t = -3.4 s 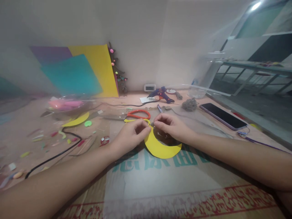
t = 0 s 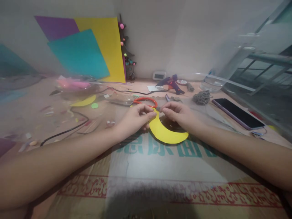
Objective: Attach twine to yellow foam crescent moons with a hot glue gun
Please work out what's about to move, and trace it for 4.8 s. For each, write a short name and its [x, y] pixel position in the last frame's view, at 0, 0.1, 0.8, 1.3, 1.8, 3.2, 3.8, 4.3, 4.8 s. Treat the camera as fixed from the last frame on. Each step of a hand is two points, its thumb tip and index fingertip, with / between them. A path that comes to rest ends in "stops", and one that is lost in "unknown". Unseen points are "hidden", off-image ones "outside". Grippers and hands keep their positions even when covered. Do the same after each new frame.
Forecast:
yellow foam crescent moon: [163, 134] [164, 134] [167, 133] [166, 136] stops
left hand: [157, 114]/[153, 116] [157, 114]/[153, 116] [157, 113]/[154, 114] [159, 118]/[155, 119] [160, 118]/[156, 120] stops

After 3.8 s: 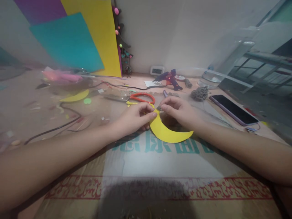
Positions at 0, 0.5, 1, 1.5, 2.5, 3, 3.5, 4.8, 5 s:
yellow foam crescent moon: [165, 134] [164, 134] [164, 134] [164, 134] [164, 134] [164, 135] [163, 134] [164, 135] [163, 142]
short piece of gray twine: [159, 110] [157, 110] [157, 109] [159, 109] [158, 109] [158, 109] [160, 112] [161, 118] [161, 119]
right hand: [158, 106]/[162, 108] [157, 109]/[160, 109] [157, 107]/[160, 109] [159, 105]/[162, 108] [158, 106]/[161, 110] [159, 105]/[161, 107] [166, 105]/[162, 99] [158, 110]/[151, 106] [156, 116]/[149, 111]

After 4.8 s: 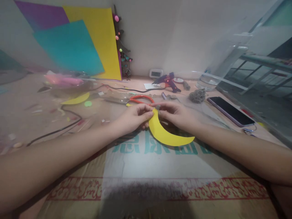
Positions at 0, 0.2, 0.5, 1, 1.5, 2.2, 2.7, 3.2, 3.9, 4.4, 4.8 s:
yellow foam crescent moon: [163, 136] [162, 143] [144, 133] [146, 131] [148, 132] [147, 132] [147, 132] [147, 130] stops
short piece of gray twine: [160, 120] [160, 120] [160, 120] [161, 120] [161, 120] [160, 120] [160, 120] [160, 119] [157, 115] stops
blue hot glue gun: [167, 80] [167, 80] [167, 80] [167, 80] [167, 80] [166, 79] [177, 69] [188, 90] [181, 108] [179, 109] [179, 109]
left hand: [156, 114]/[154, 116] [156, 115]/[155, 116] [156, 114]/[154, 114] [156, 116]/[151, 118] [156, 116]/[150, 119] [156, 116]/[150, 119] [156, 115]/[150, 118] [154, 114]/[149, 116] [151, 111]/[146, 114] stops
right hand: [157, 112]/[150, 108] [155, 118]/[148, 113] [156, 114]/[158, 115] [156, 112]/[158, 115] [177, 91]/[173, 89] [165, 87]/[167, 84] [172, 79]/[173, 82] [175, 98]/[171, 98] [170, 113]/[174, 114] [170, 114]/[176, 115] [170, 114]/[176, 115]

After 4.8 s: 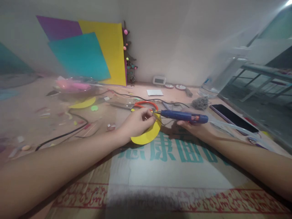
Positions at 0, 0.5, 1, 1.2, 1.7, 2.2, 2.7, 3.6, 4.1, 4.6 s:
blue hot glue gun: [184, 117] [184, 116] [184, 116] [184, 116] [185, 115] [185, 108] [186, 102] [192, 84] [164, 86] [166, 87]
right hand: [174, 120]/[181, 122] [174, 120]/[180, 122] [175, 120]/[180, 122] [174, 120]/[181, 122] [175, 118]/[181, 120] [177, 111]/[179, 117] [179, 106]/[176, 116] [187, 90]/[184, 95] [163, 91]/[165, 92] [170, 98]/[171, 94]

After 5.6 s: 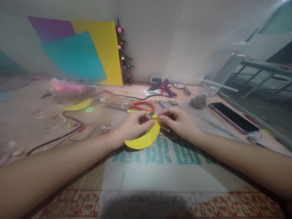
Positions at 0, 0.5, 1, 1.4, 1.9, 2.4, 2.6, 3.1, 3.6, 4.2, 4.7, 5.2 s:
yellow foam crescent moon: [149, 138] [150, 142] [151, 142] [151, 142] [151, 144] [152, 144] [152, 145] [152, 145] [153, 143] [152, 140] [159, 144] [160, 147]
left hand: [154, 122]/[150, 125] [157, 127]/[153, 129] [157, 126]/[153, 128] [156, 127]/[153, 129] [157, 128]/[154, 130] [157, 129]/[154, 131] [158, 130]/[154, 131] [158, 130]/[154, 132] [157, 129]/[154, 130] [157, 124]/[153, 127] [155, 116]/[151, 120] [156, 118]/[153, 121]
right hand: [159, 116]/[159, 118] [160, 112]/[162, 115] [163, 111]/[160, 107] [159, 118]/[155, 114] [159, 116]/[156, 117] [159, 117]/[154, 116] [160, 117]/[153, 117] [159, 118]/[156, 117] [159, 116]/[158, 117] [157, 119]/[160, 124] [158, 119]/[162, 125] [161, 117]/[158, 113]

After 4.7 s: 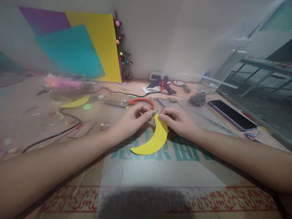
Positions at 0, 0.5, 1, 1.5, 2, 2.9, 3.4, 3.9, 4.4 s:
yellow foam crescent moon: [158, 141] [159, 144] [158, 146] [159, 147] [159, 141] [162, 141] [162, 141] [161, 140] [164, 135]
left hand: [154, 112]/[150, 117] [155, 115]/[152, 118] [156, 117]/[154, 121] [157, 117]/[154, 121] [154, 113]/[150, 117] [154, 115]/[153, 115] [154, 116]/[154, 113] [154, 114]/[152, 116] [152, 112]/[154, 105]
right hand: [157, 115]/[161, 122] [160, 114]/[157, 110] [158, 114]/[156, 114] [157, 114]/[155, 113] [158, 113]/[161, 120] stops

